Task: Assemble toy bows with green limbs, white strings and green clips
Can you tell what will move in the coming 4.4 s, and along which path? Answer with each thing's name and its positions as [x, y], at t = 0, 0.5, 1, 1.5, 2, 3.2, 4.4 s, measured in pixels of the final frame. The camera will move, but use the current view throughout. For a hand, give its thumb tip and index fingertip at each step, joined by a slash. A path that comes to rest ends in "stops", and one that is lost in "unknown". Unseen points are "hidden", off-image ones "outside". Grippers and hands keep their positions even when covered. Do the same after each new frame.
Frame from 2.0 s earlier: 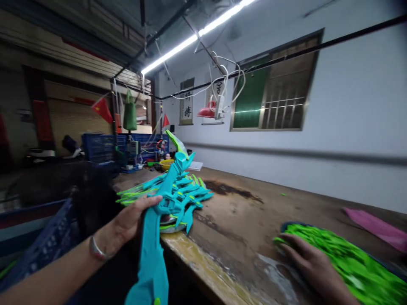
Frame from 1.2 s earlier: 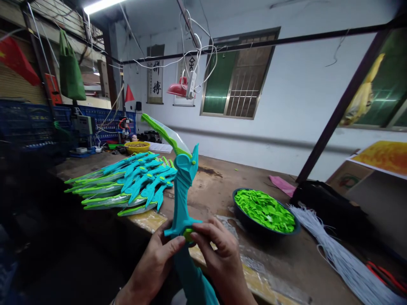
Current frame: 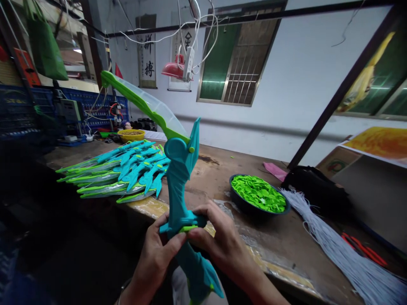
teal toy bow with green limbs: [181, 223] [187, 225] [188, 241] [186, 231] [181, 219] [178, 210] [186, 239]
small green clip: [188, 228] [194, 230] [192, 234] [189, 236] [179, 219] hidden hidden
small green clip: hidden hidden hidden hidden hidden [183, 207] [189, 251]
left hand: [187, 229]/[182, 215] [192, 234]/[188, 220] [195, 246]/[193, 239] [191, 226]/[180, 217] [178, 207]/[178, 207] [168, 198]/[183, 203] [188, 254]/[182, 223]
right hand: [192, 225]/[192, 222] [194, 232]/[199, 224] [197, 246]/[204, 248] [234, 190]/[236, 193] [247, 184]/[250, 184] [185, 213]/[181, 208] [196, 265]/[188, 231]

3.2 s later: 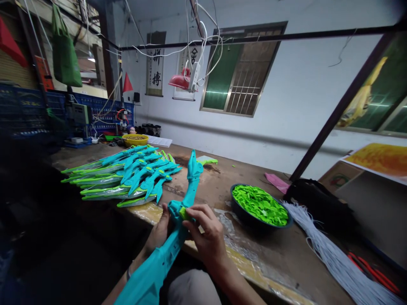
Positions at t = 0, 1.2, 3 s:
teal toy bow with green limbs: [179, 216] [188, 245] hidden
small green clip: [185, 213] [191, 257] hidden
left hand: [170, 204]/[184, 210] [189, 261]/[184, 229] unknown
right hand: [186, 220]/[183, 215] [198, 271]/[191, 237] [311, 264]/[316, 268]

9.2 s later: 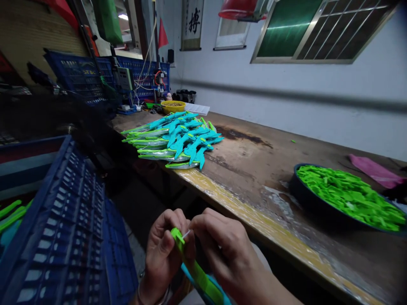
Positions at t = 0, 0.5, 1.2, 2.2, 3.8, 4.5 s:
teal toy bow with green limbs: [203, 286] [206, 284] [213, 291] [173, 261] [167, 254] [198, 267]
white string: [187, 234] [190, 231] [185, 229] [174, 257] hidden hidden
left hand: [169, 232]/[179, 236] [173, 227]/[185, 235] [167, 236]/[181, 237] [155, 251]/[168, 255] [154, 246]/[166, 248] [184, 218]/[190, 215]
right hand: [195, 231]/[193, 246] [197, 227]/[190, 242] [197, 232]/[189, 241] [178, 254]/[173, 270] unknown

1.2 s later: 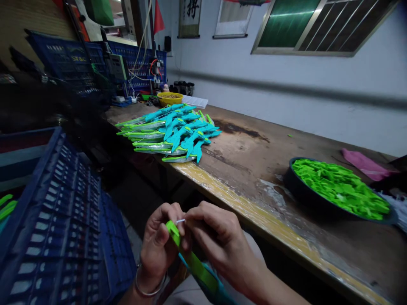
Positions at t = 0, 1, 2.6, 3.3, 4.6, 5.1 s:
teal toy bow with green limbs: [207, 280] [168, 252] [162, 246] [193, 256] [195, 250] [195, 255]
white string: [181, 221] [169, 248] hidden hidden [197, 211] [199, 213]
left hand: [162, 228]/[176, 229] [149, 243]/[163, 246] [148, 238]/[161, 240] [180, 210]/[185, 207] [196, 210]/[197, 220] [203, 213]/[201, 222]
right hand: [192, 223]/[184, 232] [172, 245]/[167, 261] unknown

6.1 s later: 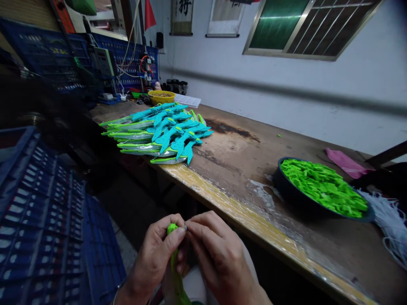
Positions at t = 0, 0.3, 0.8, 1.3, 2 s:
teal toy bow with green limbs: [181, 290] [180, 293] [179, 294] stops
right hand: [192, 235]/[182, 232] [193, 233]/[190, 243] [193, 235]/[190, 245] [191, 228]/[195, 244] [194, 234]/[185, 237]

